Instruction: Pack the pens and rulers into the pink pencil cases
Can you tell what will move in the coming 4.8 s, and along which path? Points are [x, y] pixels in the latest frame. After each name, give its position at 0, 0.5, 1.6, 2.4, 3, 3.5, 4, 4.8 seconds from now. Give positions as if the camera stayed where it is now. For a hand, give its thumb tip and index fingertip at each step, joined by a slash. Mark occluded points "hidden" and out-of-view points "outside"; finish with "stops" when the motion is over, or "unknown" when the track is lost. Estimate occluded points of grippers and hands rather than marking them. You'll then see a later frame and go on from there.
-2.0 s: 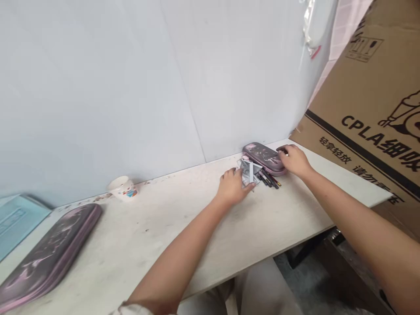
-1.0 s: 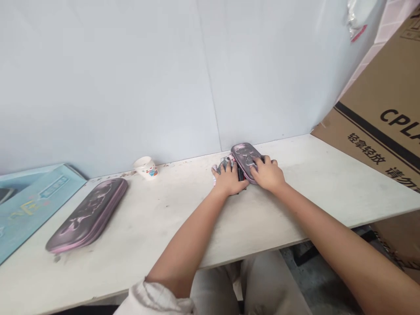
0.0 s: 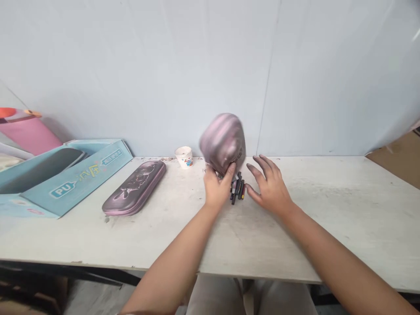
pink zippered pencil case: [223, 144] [231, 160] [263, 159] [231, 153] [240, 160] [261, 167] [314, 181] [311, 185]
left hand: [232, 165]/[221, 153] [231, 173]/[233, 155] [244, 172]/[240, 158] [231, 163]/[232, 162] [233, 160]/[234, 162] [245, 164]/[245, 164] [283, 175]/[277, 162] [217, 177]/[207, 176]
right hand: [249, 186]/[248, 166] [254, 181]/[261, 175] [272, 171]/[268, 176] [265, 176]/[265, 180] [276, 168]/[272, 169] [292, 170]/[287, 166] [355, 186]/[348, 178] [271, 184]/[268, 183]

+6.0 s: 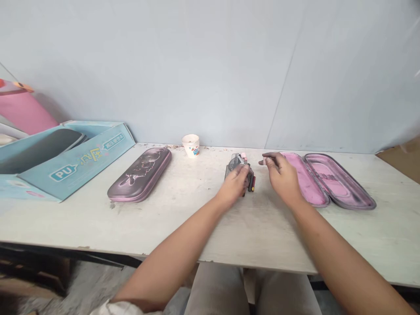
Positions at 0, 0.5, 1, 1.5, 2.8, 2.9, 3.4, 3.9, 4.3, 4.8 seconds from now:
thick pink and white marker: hidden hidden hidden [238, 171] [249, 175] [250, 176] [250, 173] [250, 171] [248, 173] [228, 171]
right hand: [265, 162]/[260, 160] [245, 184]/[249, 163] [257, 172]/[255, 158] [267, 163]/[262, 164] [263, 164]/[260, 158] [261, 166]/[258, 161] [257, 170]/[256, 169] [258, 171]/[247, 164] [257, 173]/[244, 164] [252, 174]/[242, 172]

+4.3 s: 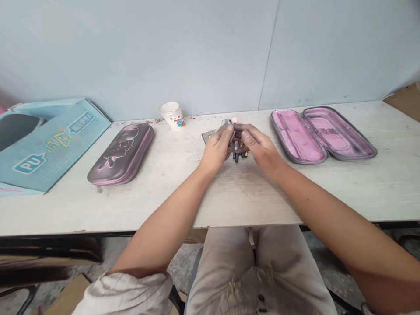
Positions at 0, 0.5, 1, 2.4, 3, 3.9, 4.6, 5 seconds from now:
thick pink and white marker: [234, 136] [211, 139] [207, 141] hidden [338, 132] stops
black pen: hidden hidden hidden hidden [235, 145] [277, 126] [335, 138] [335, 139]
slim pink and white pen: hidden hidden hidden hidden [232, 139] [232, 139] [232, 139] [241, 134]
left hand: [230, 124]/[234, 139] [206, 118]/[217, 127] [189, 119]/[207, 126] [329, 152]/[323, 140] [232, 141]/[230, 134] [285, 127]/[281, 123] [288, 125]/[283, 121] [230, 135]/[222, 133]
right hand: [244, 135]/[229, 128] [238, 137]/[228, 137] [226, 152]/[223, 157] [347, 130]/[346, 130] [260, 150]/[259, 137] [284, 136]/[285, 131] [342, 137]/[341, 136] [316, 135]/[313, 134]

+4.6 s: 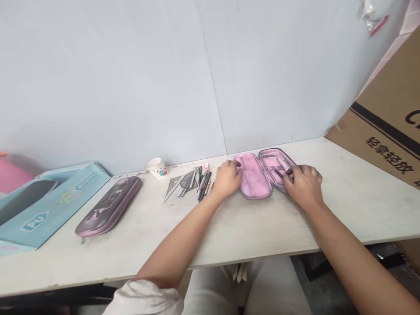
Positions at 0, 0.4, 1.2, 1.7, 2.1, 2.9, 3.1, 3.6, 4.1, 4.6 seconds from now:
slim pink and white pen: [202, 186] [206, 182] [216, 174] [203, 179] [208, 178] [217, 182] [217, 183] [216, 186] [215, 189] [215, 184]
black pen: hidden hidden [198, 195] [198, 195] [198, 195] [198, 195] [198, 195] [195, 195] [201, 180] [202, 181]
left hand: [241, 171]/[240, 167] [202, 182]/[198, 180] [212, 182]/[216, 191] [192, 173]/[192, 173] [199, 176]/[198, 178] [185, 171]/[186, 179] [187, 173]/[186, 178] [188, 174]/[187, 178] [208, 184]/[212, 179] [211, 187]/[214, 184]
right hand: [287, 175]/[290, 174] [262, 178]/[262, 176] [219, 168]/[220, 165] [212, 179]/[215, 189] [218, 175]/[220, 177] [223, 186]/[225, 184] [214, 194]/[214, 193] [200, 199]/[201, 200] [213, 173]/[217, 172] [208, 182]/[212, 170]

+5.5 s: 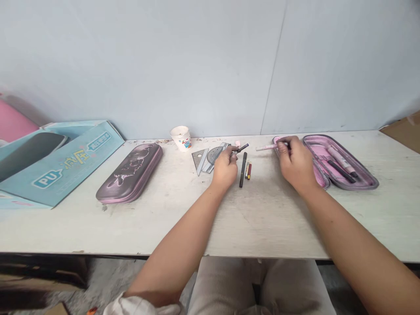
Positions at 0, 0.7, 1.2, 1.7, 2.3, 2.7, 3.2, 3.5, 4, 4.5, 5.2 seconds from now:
pink zippered pencil case: [323, 162] [323, 162] [323, 162] [323, 162] [323, 162] [323, 162] [323, 162] [323, 162] [323, 162] [323, 162] [312, 155]
slim pink and white pen: [268, 148] [256, 154] [255, 155] [256, 155] [252, 155] [261, 137] [246, 149] [261, 159] [265, 157] [281, 135] [331, 157]
left hand: [235, 158]/[240, 150] [243, 161]/[247, 150] [241, 161]/[244, 150] [241, 162]/[246, 151] [240, 160]/[242, 151] [247, 154]/[248, 146] [249, 156]/[249, 165] [260, 167]/[257, 175] [261, 168]/[259, 176] [282, 147]/[279, 159] [345, 172]/[335, 164]
right hand: [280, 147]/[276, 145] [269, 150]/[267, 157] [268, 151]/[267, 159] [266, 154]/[264, 153] [265, 154]/[264, 157] [278, 142]/[273, 153] [276, 149]/[281, 143] [291, 137]/[297, 133] [276, 145]/[271, 141] [281, 141]/[273, 147] [342, 152]/[347, 154]

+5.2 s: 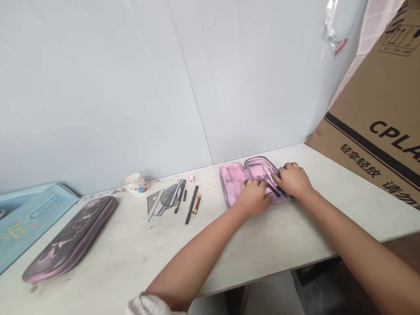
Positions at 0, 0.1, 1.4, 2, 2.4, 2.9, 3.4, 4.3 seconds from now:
black pen: [192, 205] [192, 205] [192, 205] [192, 205] [192, 205] [191, 199] [178, 208] [182, 203]
short orange and red lead tube: [197, 205] [197, 205] [197, 205] [197, 205] [197, 205] [195, 211] [192, 216] [190, 207]
left hand: [273, 195]/[269, 187] [265, 193]/[262, 186] [170, 209]/[173, 213] [227, 205]/[229, 193] [272, 203]/[273, 196] [194, 201]/[197, 197] [183, 207]/[188, 202] [186, 203]/[191, 205]
right hand: [274, 174]/[281, 174] [272, 174]/[279, 173] [171, 218]/[175, 212] [238, 210]/[241, 204] [283, 189]/[288, 189] [220, 199]/[223, 197] [188, 222]/[195, 215] [193, 210]/[197, 209]

